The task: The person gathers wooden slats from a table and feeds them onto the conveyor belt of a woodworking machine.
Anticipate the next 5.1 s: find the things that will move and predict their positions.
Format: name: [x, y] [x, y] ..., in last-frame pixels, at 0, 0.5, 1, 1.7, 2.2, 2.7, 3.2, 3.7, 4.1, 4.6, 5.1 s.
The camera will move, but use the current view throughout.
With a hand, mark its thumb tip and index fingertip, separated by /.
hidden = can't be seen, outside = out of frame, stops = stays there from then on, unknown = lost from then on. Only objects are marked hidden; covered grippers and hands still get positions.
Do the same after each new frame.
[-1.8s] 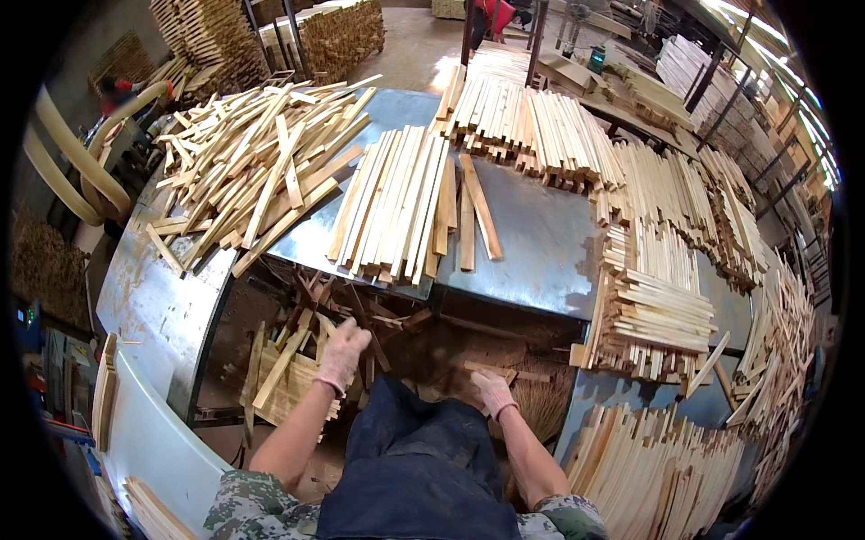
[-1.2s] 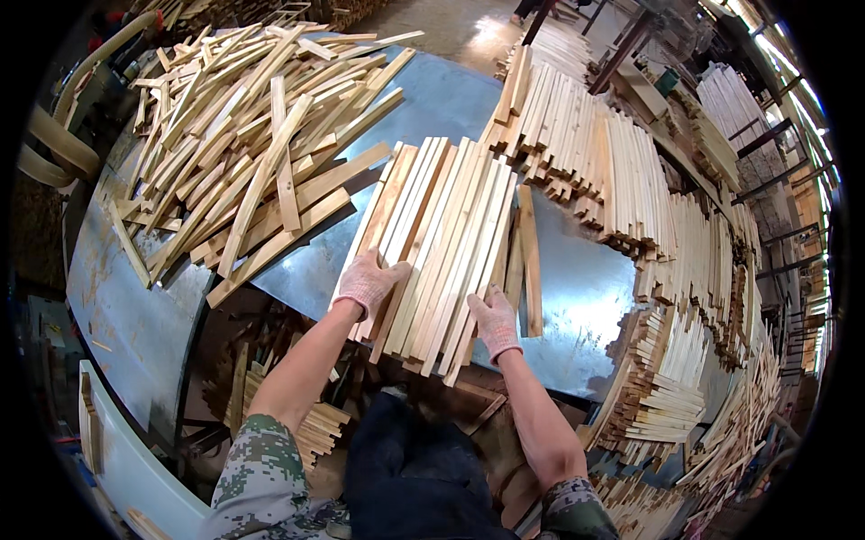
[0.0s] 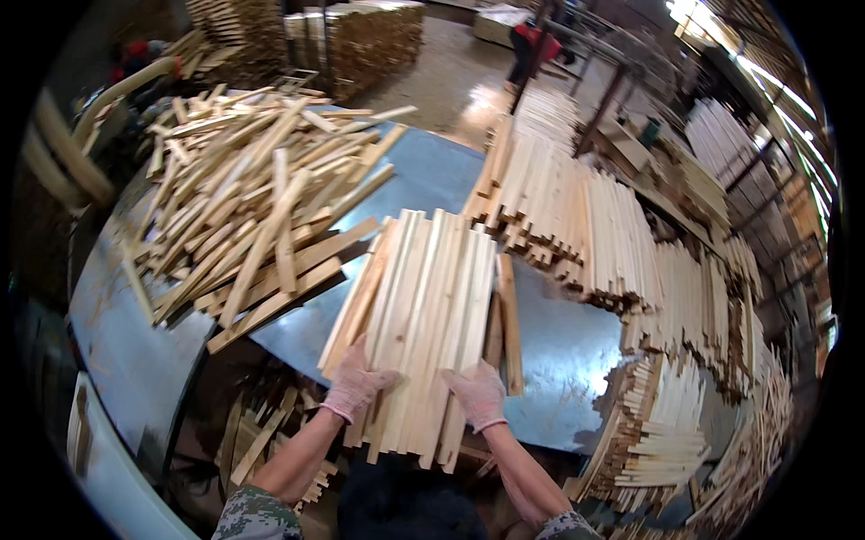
bundle of thin pale wooden slats: [422, 335] [281, 474] outside outside outside outside stops
left hand: [400, 376]/[367, 336] [313, 486]/[258, 456] outside outside unknown
right hand: [444, 372]/[464, 371] [362, 453]/[374, 429] outside/[225, 533] outside/[184, 525] outside/[182, 531] outside [385, 518]/[381, 503] [495, 370]/[521, 357] [477, 368]/[505, 347] [471, 369]/[492, 357] [484, 364]/[498, 351]

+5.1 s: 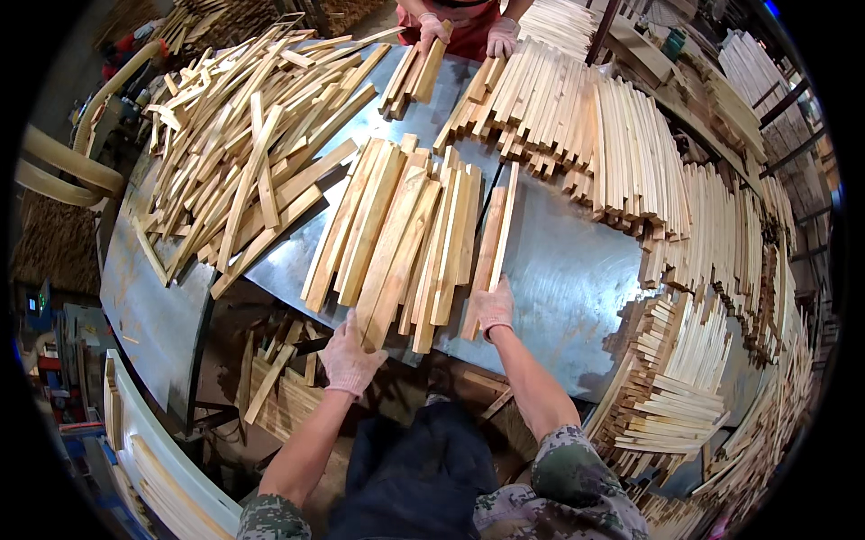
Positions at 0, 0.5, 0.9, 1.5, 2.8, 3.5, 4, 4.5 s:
bundle of thick tan wooden slats: [395, 240] [405, 237] [404, 237] [404, 236] [425, 246] [434, 257] [433, 323] [440, 334]
pair of brown wooden slats: [495, 248] [485, 225] [482, 224] [476, 228] [475, 229] hidden hidden hidden
left hand: [381, 353]/[349, 313] [377, 333]/[362, 294] [378, 328]/[361, 286] [412, 318]/[394, 300] [368, 244]/[353, 248] [387, 231]/[388, 241] [386, 326]/[389, 319] [401, 327]/[405, 319]
right hand: [482, 289]/[499, 274] [467, 266]/[475, 267] [463, 269]/[481, 260] [452, 275]/[488, 253] [473, 273]/[485, 266] [474, 275]/[485, 285] [467, 365]/[476, 354] [470, 369]/[477, 356]

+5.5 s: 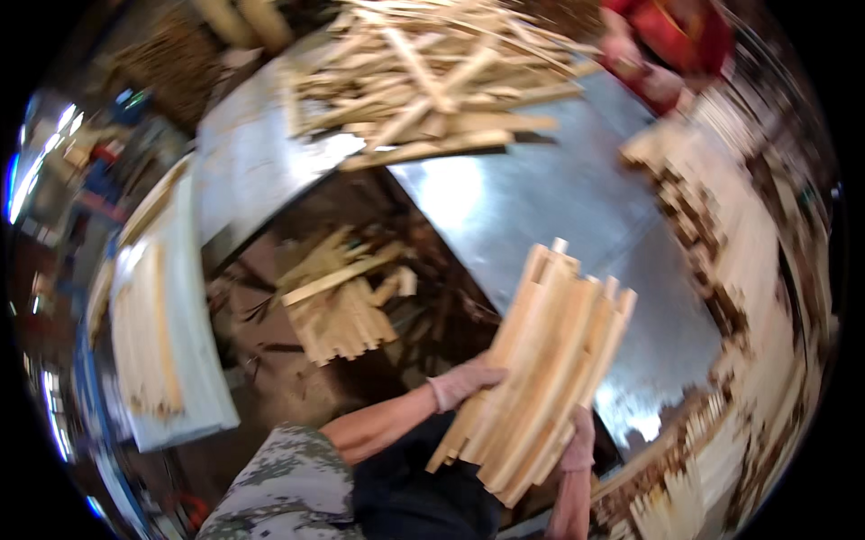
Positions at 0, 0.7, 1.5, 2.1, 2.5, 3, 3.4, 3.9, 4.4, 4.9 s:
bundle of thick tan wooden slats: [538, 371] [264, 376] [148, 445] [122, 429] [121, 428] [120, 430] [115, 420] [119, 407] [120, 400] [112, 385]
left hand: [510, 374]/[519, 355] [234, 407]/[252, 374] [147, 467]/[156, 454] [125, 450]/[136, 441] [123, 444]/[130, 434] [115, 443]/[125, 431] [108, 431]/[118, 422] [109, 411]/[120, 407] [109, 398]/[118, 395] [100, 383]/[112, 384]
right hand: [576, 407]/[570, 387] [312, 396]/[321, 357] [139, 431]/[149, 413] [109, 416]/[121, 404] [111, 417]/[117, 406] [114, 422]/[121, 415] [111, 415]/[120, 400] [116, 398]/[125, 392] [114, 392]/[126, 387] [109, 373]/[117, 373]

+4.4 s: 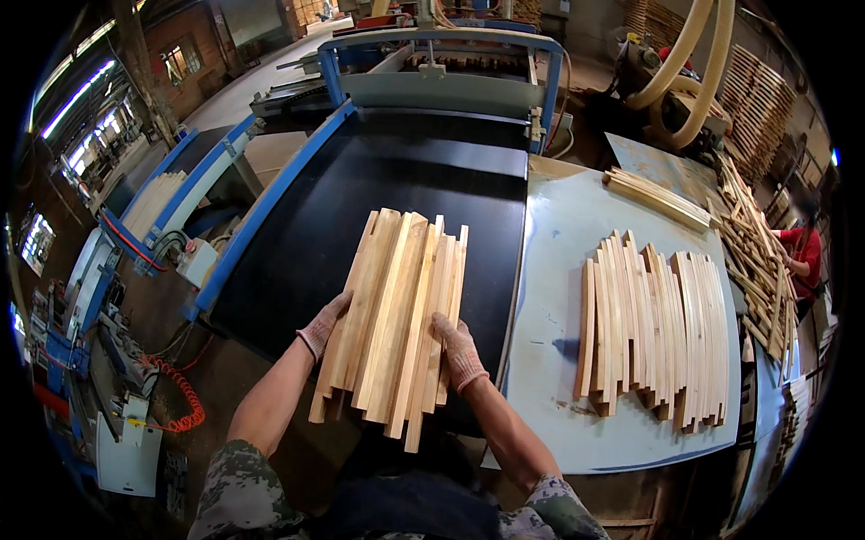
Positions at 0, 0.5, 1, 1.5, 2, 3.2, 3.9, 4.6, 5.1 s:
bundle of thick tan wooden slats: [396, 321] [356, 269] [366, 272] [348, 265] stops
small bunch of yellowish wooden slats: hidden hidden hidden [303, 259] [266, 263] [262, 251] [234, 250] stops
pair of light wooden slats: hidden hidden hidden hidden [304, 249] [304, 249] [311, 243] [263, 243] [251, 256]
left hand: [351, 290]/[366, 298] [334, 242]/[349, 263] [345, 249]/[362, 266] [334, 261]/[340, 271] [282, 262]/[279, 263] [273, 262]/[260, 248] [323, 273]/[305, 254] [256, 271]/[258, 256] [361, 279]/[345, 244]
right hand: [437, 314]/[440, 316] [411, 262]/[404, 270] [423, 270]/[440, 286] [386, 266]/[429, 256] [374, 269]/[417, 256] [374, 269]/[416, 256] [377, 268]/[418, 255] [374, 268]/[417, 257] [375, 280]/[416, 251]

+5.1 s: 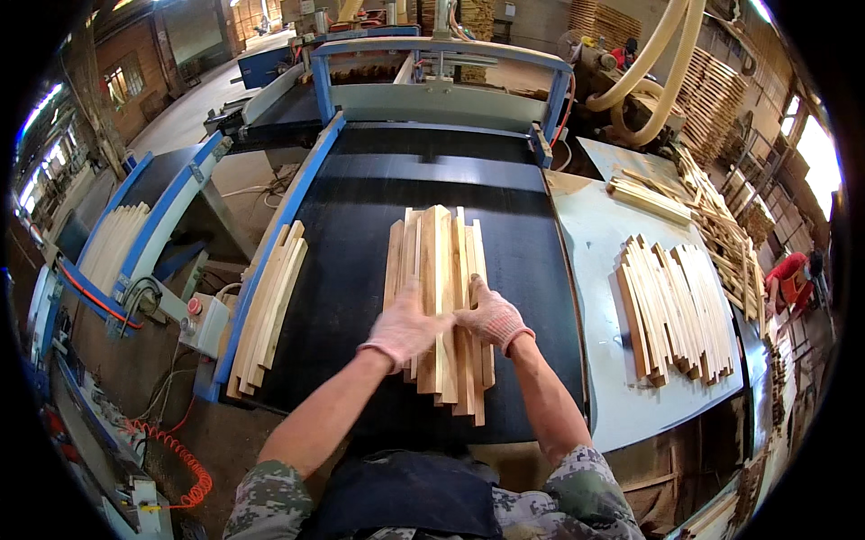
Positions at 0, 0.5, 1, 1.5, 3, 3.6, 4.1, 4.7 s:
handful of pale wooden slats: hidden [428, 300] [426, 298] [387, 301] [299, 304] [301, 318] stops
left hand: [445, 318]/[406, 280] [430, 322]/[410, 290] [427, 318]/[413, 287] [362, 317]/[378, 292] [331, 332]/[327, 309] [434, 334]/[409, 312] [426, 325]/[412, 319] [438, 323]/[424, 311]
right hand: [456, 316]/[482, 278] [451, 318]/[473, 290] [447, 311]/[461, 306] [384, 305]/[404, 285] [316, 346]/[320, 340] [462, 322]/[489, 311] [457, 323]/[475, 323] [466, 318]/[487, 317]

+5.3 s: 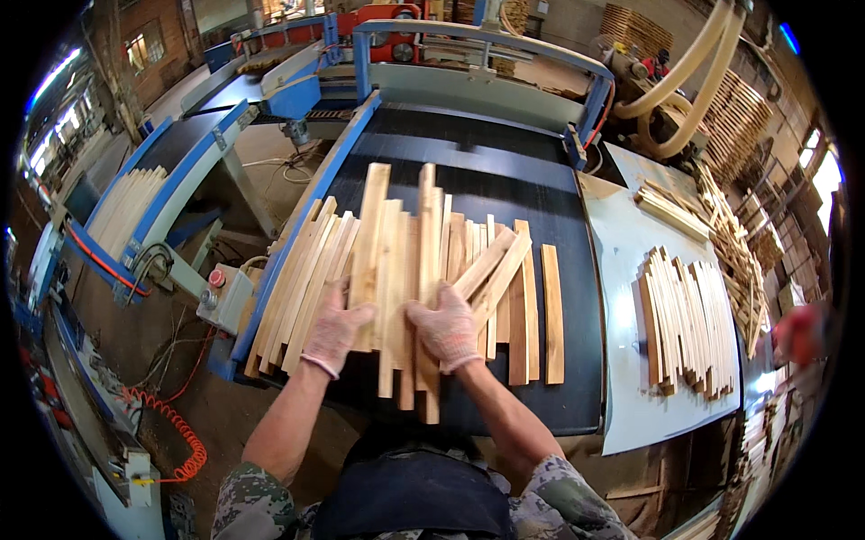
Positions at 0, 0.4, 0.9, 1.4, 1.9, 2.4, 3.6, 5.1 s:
bundle of thick tan wooden slats: [497, 290] [497, 290] [497, 290] [497, 290] [530, 283] [521, 284] [526, 285] [530, 289]
handful of mixed wooden slats: [399, 283] [385, 306] [415, 311] [379, 295] [379, 292] [379, 292] [379, 292] hidden
left hand: [373, 306]/[362, 278] [359, 316]/[346, 293] [381, 334]/[367, 301] [407, 324]/[399, 298] [493, 321]/[464, 293] [485, 297]/[459, 277] [476, 277]/[451, 264] [428, 327]/[423, 299]
right hand: [410, 302]/[431, 304] [386, 324]/[407, 323] [430, 330]/[450, 328] [399, 318]/[410, 315] [491, 283]/[529, 256] [516, 285]/[539, 260] [531, 299]/[544, 277] [435, 328]/[459, 298]

